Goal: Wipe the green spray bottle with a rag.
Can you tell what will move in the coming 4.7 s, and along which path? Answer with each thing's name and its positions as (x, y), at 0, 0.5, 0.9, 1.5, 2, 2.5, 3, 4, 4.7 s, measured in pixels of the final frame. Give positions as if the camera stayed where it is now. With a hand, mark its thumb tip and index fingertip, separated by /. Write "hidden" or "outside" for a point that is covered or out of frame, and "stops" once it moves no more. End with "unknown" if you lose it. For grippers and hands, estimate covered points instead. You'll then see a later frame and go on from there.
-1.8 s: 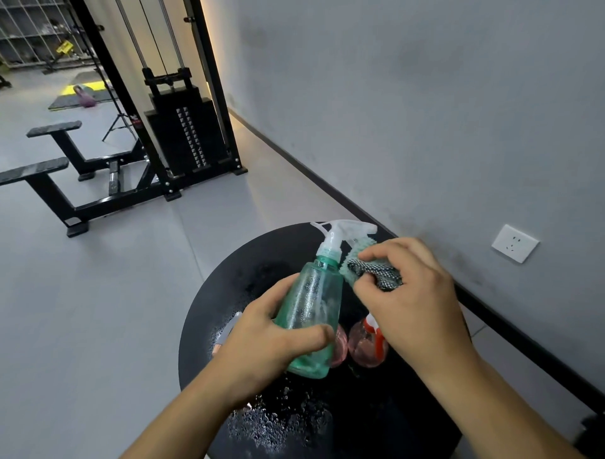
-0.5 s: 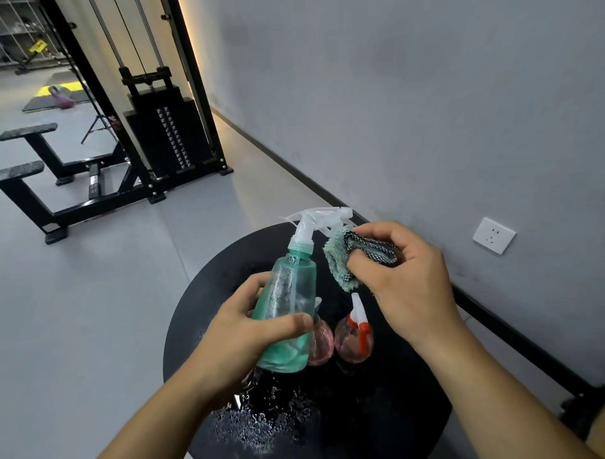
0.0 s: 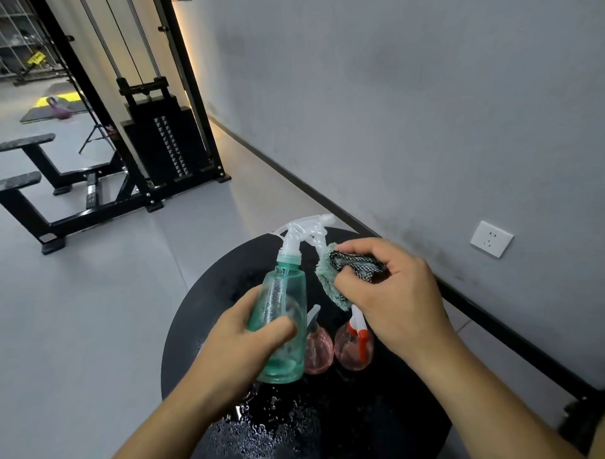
green spray bottle: (284, 301) (284, 303) (260, 285) (274, 292) (276, 294) (275, 299) (281, 299) (262, 297) (263, 284)
green and black rag: (346, 272) (347, 271) (359, 248) (352, 260) (349, 265) (334, 270) (361, 250) (357, 265) (360, 263)
left hand: (291, 330)/(299, 295) (299, 330)/(291, 293) (271, 324)/(253, 269) (278, 332)/(269, 277) (279, 334)/(272, 281) (280, 339)/(276, 286) (294, 345)/(289, 291) (286, 324)/(262, 289) (279, 320)/(275, 298)
right hand: (344, 271)/(338, 251) (349, 269)/(345, 252) (364, 245)/(362, 224) (352, 262)/(339, 239) (349, 265)/(335, 243) (340, 271)/(326, 250) (359, 251)/(360, 231) (359, 267)/(359, 249) (362, 264)/(364, 246)

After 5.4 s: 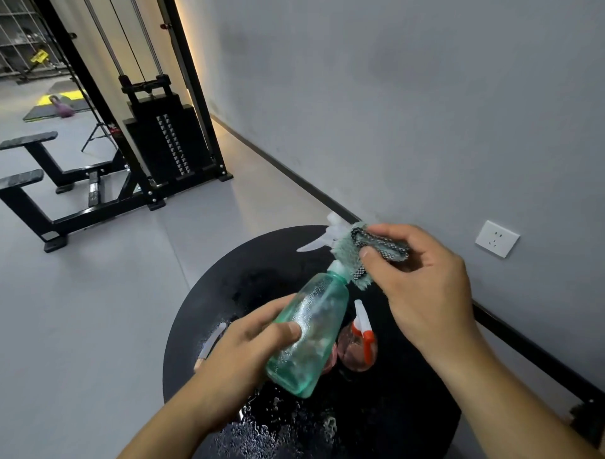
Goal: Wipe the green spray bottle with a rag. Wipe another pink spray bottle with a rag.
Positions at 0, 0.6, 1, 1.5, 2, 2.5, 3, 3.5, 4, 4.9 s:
green spray bottle: (318, 310) (323, 320) (324, 325) (325, 333) (315, 321) (310, 315) (308, 308) (313, 311) (245, 289) (270, 359)
green and black rag: (366, 251) (379, 258) (368, 256) (338, 274) (370, 260) (364, 268) (363, 275) (360, 268) (359, 286) (361, 304)
left hand: (299, 330)/(314, 298) (306, 339)/(322, 304) (313, 342)/(326, 309) (325, 354)/(336, 317) (305, 343)/(313, 313) (298, 332)/(308, 299) (300, 327)/(306, 294) (309, 332)/(308, 302) (254, 336)/(244, 297) (283, 382)/(260, 348)
right hand: (367, 250)/(370, 231) (376, 261)/(367, 242) (373, 263)/(363, 239) (347, 280)/(334, 258) (375, 263)/(363, 243) (365, 273)/(355, 254) (365, 277)/(354, 260) (362, 270)/(354, 252) (365, 286)/(359, 270) (368, 302)/(359, 285)

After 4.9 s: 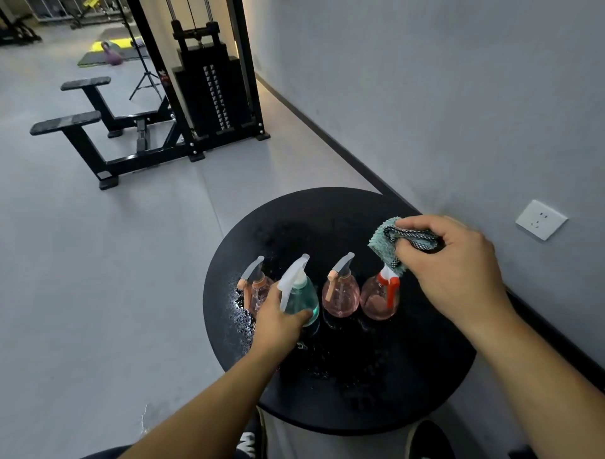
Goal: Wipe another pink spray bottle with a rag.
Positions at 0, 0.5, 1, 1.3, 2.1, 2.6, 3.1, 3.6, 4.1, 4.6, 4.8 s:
green spray bottle: (300, 293) (305, 291) (301, 292) (309, 303) (314, 280) stops
green and black rag: (397, 242) (398, 241) (397, 247) (405, 252) (434, 238) (437, 241) (434, 241) (432, 241) (429, 236) (413, 223) (379, 221)
pink spray bottle with grey and peach trigger: (340, 290) (340, 290) (340, 290) (340, 290) (351, 291) (352, 290) (352, 300) (356, 309) (348, 299) (340, 254) (330, 246)
left hand: (310, 312)/(292, 282) (313, 310)/(296, 282) (311, 304)/(282, 269) (307, 283)/(301, 255) (334, 297)/(343, 291) (345, 279)/(352, 262) (355, 294)/(345, 280) (362, 302)/(357, 289) (343, 279)/(341, 284) (320, 221)/(325, 234) (304, 219)/(312, 230)
right hand: (404, 242)/(398, 225) (404, 241)/(399, 226) (403, 247)/(397, 231) (412, 252)/(407, 234) (443, 238)/(437, 222) (445, 241)/(440, 224) (443, 242)/(438, 225) (441, 240)/(435, 223) (437, 237)/(432, 220) (421, 222)/(418, 206) (387, 219)/(385, 202)

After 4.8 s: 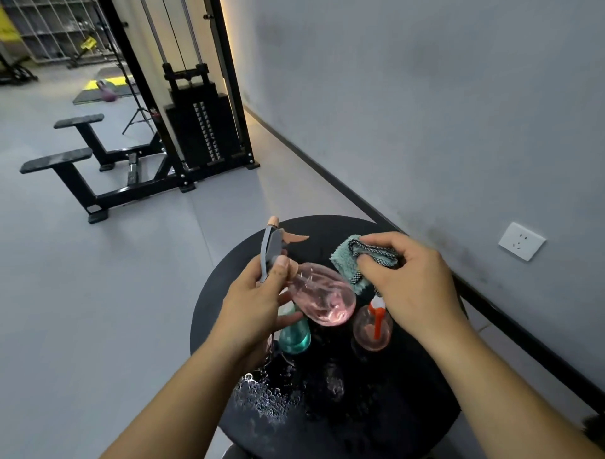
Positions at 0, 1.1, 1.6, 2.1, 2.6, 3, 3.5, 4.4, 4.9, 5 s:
green and black rag: (357, 258) (329, 259) (340, 254) (352, 256) (325, 259) (330, 259) (358, 257) (355, 257) (357, 257) (365, 258)
pink spray bottle with grey and peach trigger: (310, 286) (307, 266) (305, 255) (306, 258) (307, 266) (308, 265) (308, 256) (311, 257) (315, 257) (310, 253)
left hand: (285, 259)/(293, 268) (290, 246)/(305, 252) (275, 234)/(292, 244) (271, 232)/(288, 240) (293, 240)/(303, 255) (291, 239)/(300, 253) (270, 237)/(282, 254) (277, 242)/(287, 255) (282, 242)/(292, 249) (273, 239)/(284, 247)
right hand: (365, 256)/(362, 240) (329, 252)/(322, 236) (343, 252)/(334, 230) (356, 251)/(349, 231) (326, 265)/(318, 246) (331, 262)/(325, 241) (357, 256)/(349, 237) (355, 262)/(347, 242) (358, 260)/(349, 240) (365, 256)/(358, 238)

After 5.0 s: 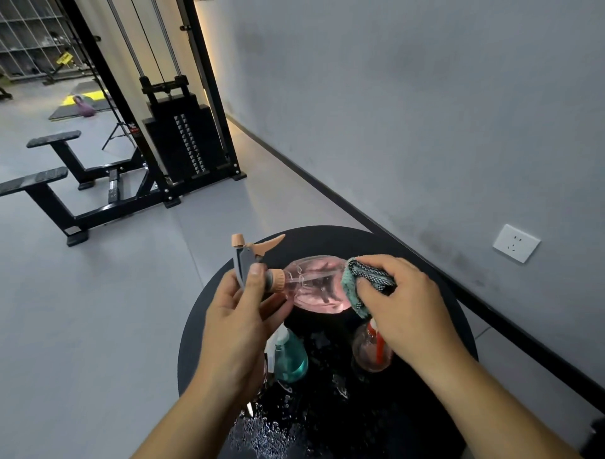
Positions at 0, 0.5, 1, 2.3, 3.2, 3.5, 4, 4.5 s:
green and black rag: (363, 282) (364, 283) (354, 287) (359, 285) (350, 284) (354, 282) (350, 285) (357, 276)
pink spray bottle with grey and peach trigger: (302, 282) (312, 288) (317, 296) (307, 291) (295, 288) (301, 282) (298, 284) (303, 285)
left hand: (261, 268)/(273, 277) (271, 274)/(286, 271) (286, 282)/(299, 270) (261, 270)/(276, 269) (266, 275)/(265, 270) (271, 265)/(283, 263) (265, 270)/(279, 269) (271, 272)/(283, 276)
right hand: (362, 280)/(354, 260) (365, 280)/(352, 260) (356, 283)/(339, 263) (356, 279)/(350, 260) (348, 282)/(342, 261) (354, 284)/(348, 262) (349, 291)/(342, 267) (355, 281)/(355, 257)

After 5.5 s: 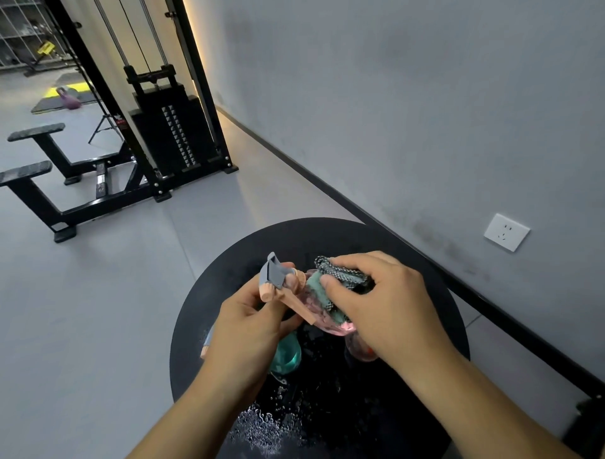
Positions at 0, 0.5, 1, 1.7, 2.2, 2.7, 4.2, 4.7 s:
green and black rag: (333, 283) (347, 273) (333, 275) (352, 275) (332, 284) (350, 283) (341, 276) (355, 277)
pink spray bottle with grey and peach trigger: (306, 298) (303, 288) (292, 280) (303, 285) (304, 298) (308, 296) (296, 284) (300, 285)
left hand: (292, 279)/(302, 285) (273, 272)/(285, 267) (259, 266)/(271, 268) (269, 275)/(282, 267) (285, 287)/(298, 274) (282, 288)/(298, 275) (264, 275)/(274, 270) (262, 275)/(277, 271)
right hand: (328, 276)/(332, 256) (343, 265)/(344, 247) (333, 282)/(327, 259) (350, 271)/(342, 254) (335, 281)/(320, 264) (351, 277)/(342, 261) (345, 280)/(332, 260) (354, 272)/(343, 252)

